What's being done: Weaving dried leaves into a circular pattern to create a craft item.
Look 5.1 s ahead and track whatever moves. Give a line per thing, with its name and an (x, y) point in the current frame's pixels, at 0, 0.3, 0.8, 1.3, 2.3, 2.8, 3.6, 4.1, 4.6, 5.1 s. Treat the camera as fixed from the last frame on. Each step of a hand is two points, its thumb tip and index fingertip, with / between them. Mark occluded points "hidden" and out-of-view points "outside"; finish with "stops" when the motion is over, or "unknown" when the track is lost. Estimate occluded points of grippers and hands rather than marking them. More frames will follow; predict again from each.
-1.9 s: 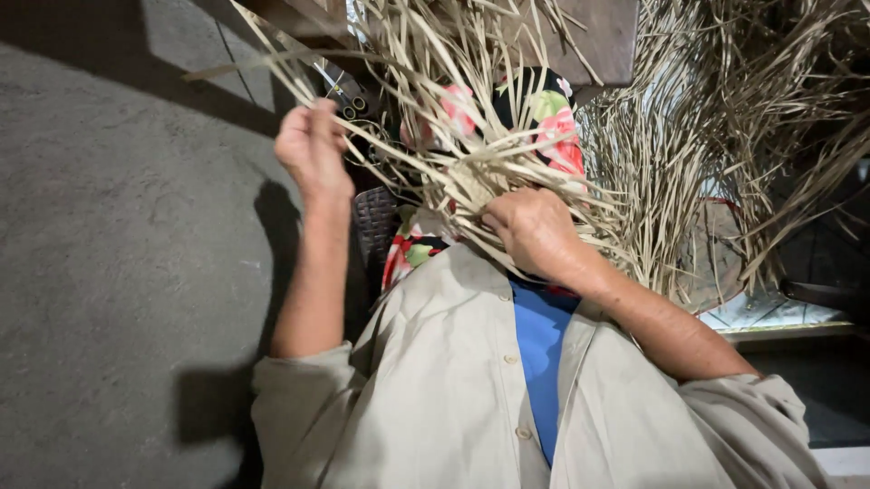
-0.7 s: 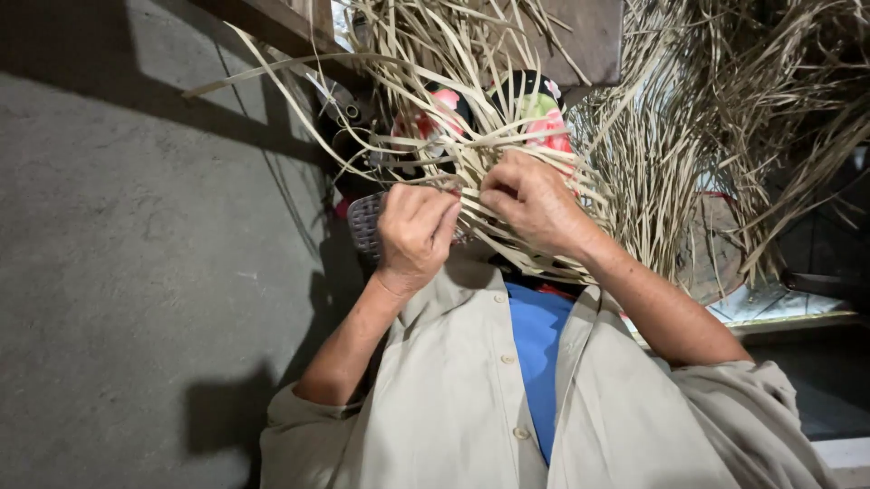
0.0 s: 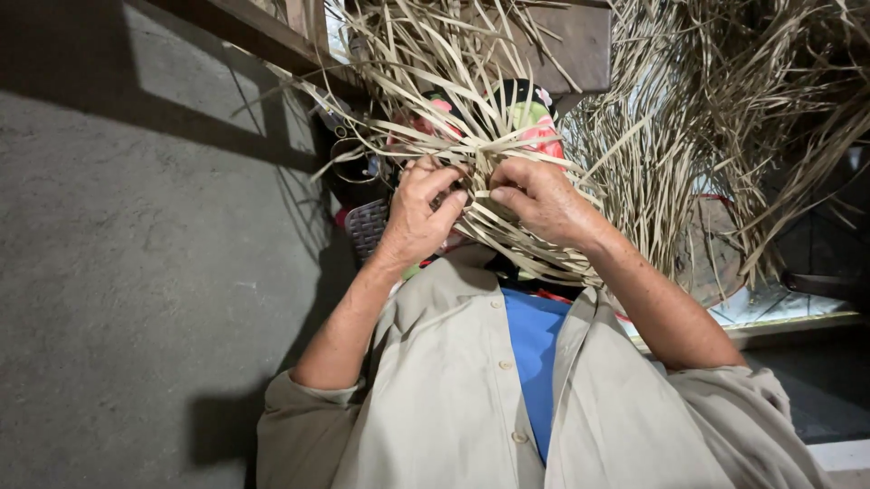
circular woven leaf piece: (489, 196) (484, 196) (482, 201) (485, 199) (480, 199) (474, 200) (473, 202) (476, 203) (476, 194) (467, 201)
left hand: (465, 193)/(466, 175) (454, 202)/(441, 203) (438, 205)/(443, 202) (431, 200)/(437, 210) (441, 197)/(430, 190) (440, 196)/(435, 202) (420, 198)/(402, 182) (414, 184)/(420, 188) (421, 176)/(419, 201) (419, 224)/(423, 233)
right hand: (494, 193)/(490, 188) (479, 196)/(476, 194) (465, 209)/(443, 208) (458, 148)/(428, 137) (438, 193)/(435, 189) (423, 185)/(438, 180) (418, 193)/(415, 184) (424, 203)/(435, 195) (354, 441)/(343, 434) (442, 204)/(456, 199)

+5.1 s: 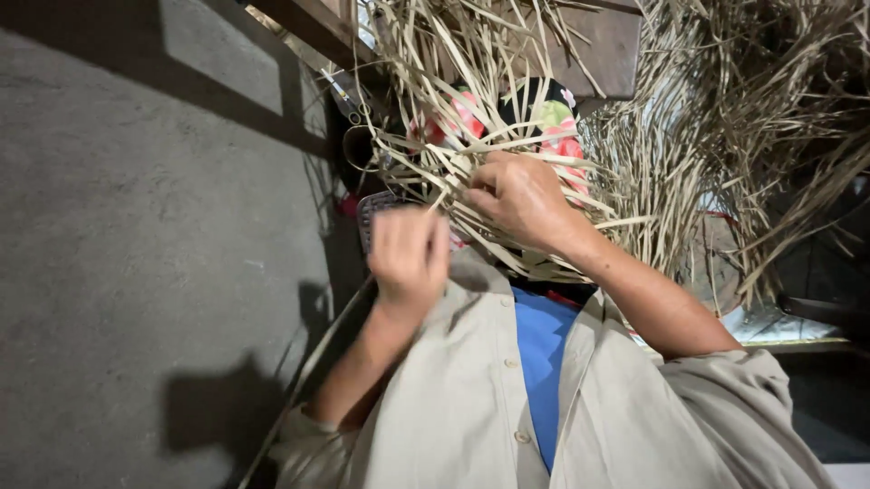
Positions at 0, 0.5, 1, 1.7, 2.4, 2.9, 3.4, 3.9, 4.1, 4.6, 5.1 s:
left hand: (441, 216)/(444, 224) (442, 191)/(441, 188) (437, 192)/(443, 189) (434, 186)/(436, 184) (435, 186)/(436, 196) (448, 181)/(433, 184) (440, 177)/(437, 188) (418, 181)/(400, 171) (420, 177)/(418, 179) (428, 189)/(423, 192) (419, 190)/(425, 193)
right hand: (462, 197)/(476, 193) (460, 190)/(465, 183) (451, 196)/(465, 194) (460, 211)/(461, 205) (462, 205)/(461, 191) (453, 180)/(447, 174) (447, 171)/(441, 171) (443, 176)/(441, 174) (444, 173)/(440, 173) (466, 186)/(465, 180) (430, 171)/(431, 162)

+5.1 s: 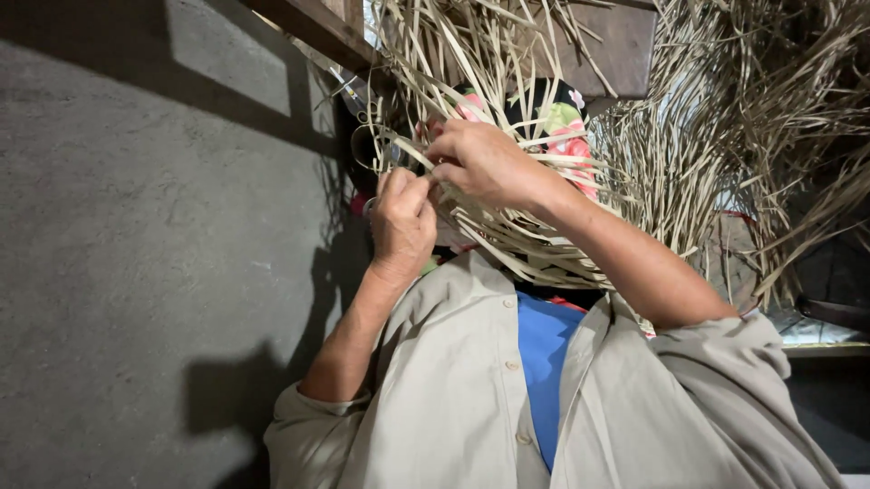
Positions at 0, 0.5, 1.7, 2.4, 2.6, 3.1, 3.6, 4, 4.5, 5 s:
left hand: (423, 194)/(430, 196) (432, 181)/(435, 187) (443, 185)/(443, 183) (443, 191)/(445, 191) (444, 184)/(447, 187) (442, 182)/(445, 179) (444, 188)/(448, 185) (436, 191)/(436, 202) (447, 180)/(449, 177) (448, 186)/(445, 192)
right hand: (434, 174)/(436, 165) (429, 160)/(427, 164) (466, 210)/(482, 204) (451, 177)/(457, 165) (452, 184)/(458, 183) (458, 198)/(460, 196) (452, 178)/(448, 176) (460, 210)/(460, 196) (480, 205)/(483, 193) (466, 181)/(465, 191)

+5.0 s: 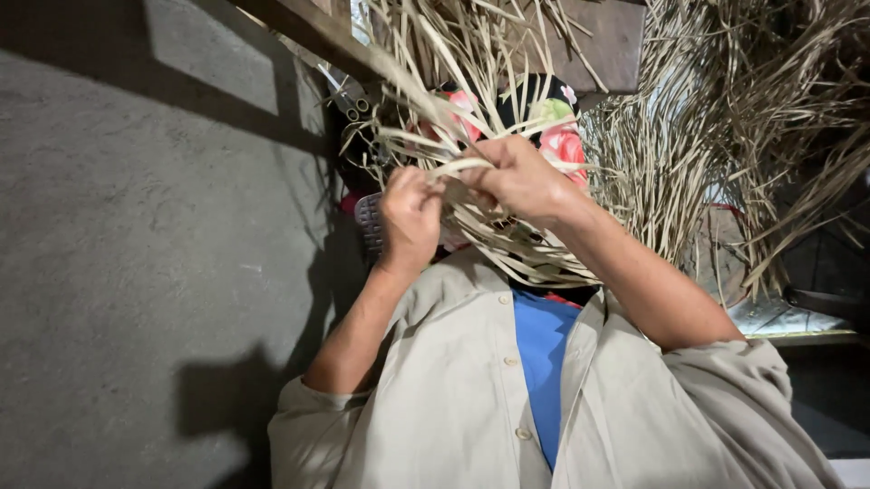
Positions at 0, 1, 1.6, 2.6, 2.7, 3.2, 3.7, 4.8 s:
circular woven leaf piece: (489, 198) (492, 192) (485, 188) (495, 199) (499, 195) stops
long dried leaf strip: hidden hidden hidden (551, 0) outside outside (787, 95) (383, 186)
left hand: (440, 184)/(437, 191) (444, 169)/(439, 165) (406, 177)/(404, 193) (435, 176)/(425, 171) (436, 170)/(426, 173) (452, 157)/(447, 170) (417, 171)/(417, 181) (381, 210)/(412, 217)
right hand: (458, 179)/(457, 189) (482, 227)/(505, 210) (484, 210)/(500, 205) (583, 109)/(584, 109) (598, 90)/(597, 85) (666, 6)/outside outside (578, 206)/(567, 208)

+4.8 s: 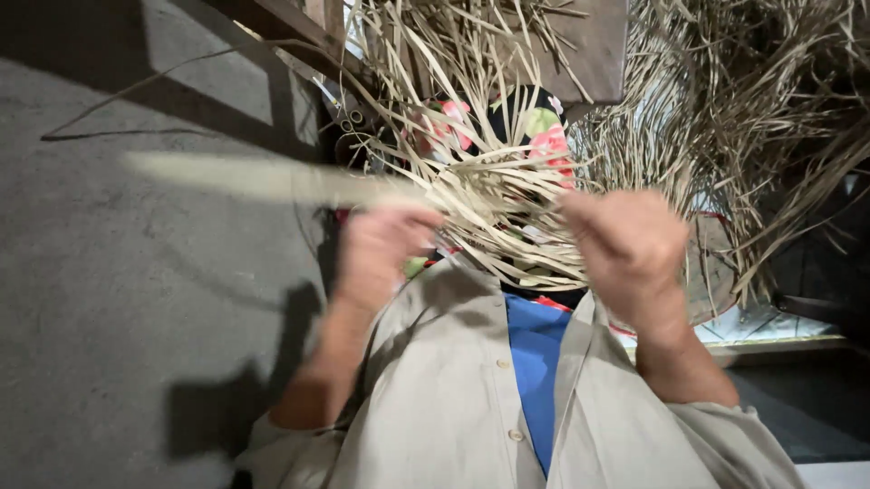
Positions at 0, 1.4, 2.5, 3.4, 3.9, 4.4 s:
long dried leaf strip: (374, 190) (499, 227) (446, 197) (408, 192) (400, 190) (409, 163)
left hand: (371, 213)/(402, 221) (335, 97)/(332, 102) (449, 226)/(451, 170) (449, 214)/(458, 197) (443, 212)/(459, 209) (487, 236)/(474, 226)
right hand: (566, 210)/(555, 213) (710, 390)/(694, 355) (567, 269)/(560, 271) (575, 245)/(571, 241) (554, 263)/(556, 247) (499, 262)/(496, 260)

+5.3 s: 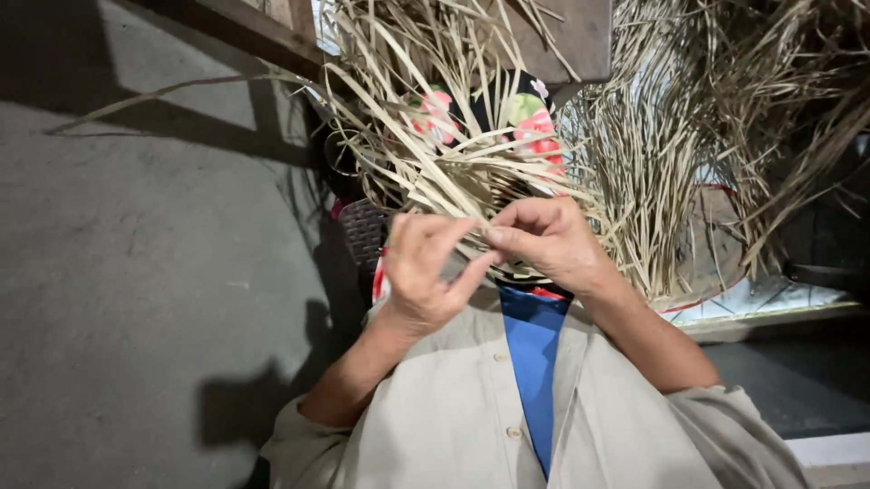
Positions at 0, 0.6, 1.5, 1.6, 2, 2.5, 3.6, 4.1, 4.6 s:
long dried leaf strip: (411, 147) (406, 121) (308, 254) (302, 238) (359, 204) (427, 208) (416, 196) (419, 179) (415, 176)
left hand: (488, 244)/(470, 219) (479, 238)/(486, 236) (445, 302)/(504, 240) (463, 290)/(510, 239) (354, 154)/(372, 158) (303, 126)/(318, 125) (397, 212)/(394, 222) (407, 199)/(405, 193) (403, 198)/(404, 199)
right hand: (487, 241)/(486, 241) (470, 207)/(467, 213) (473, 276)/(465, 278) (455, 285)/(457, 283) (538, 360)/(532, 346) (633, 323)/(635, 329) (545, 114)/(551, 118) (450, 220)/(450, 204) (423, 202)/(423, 198)

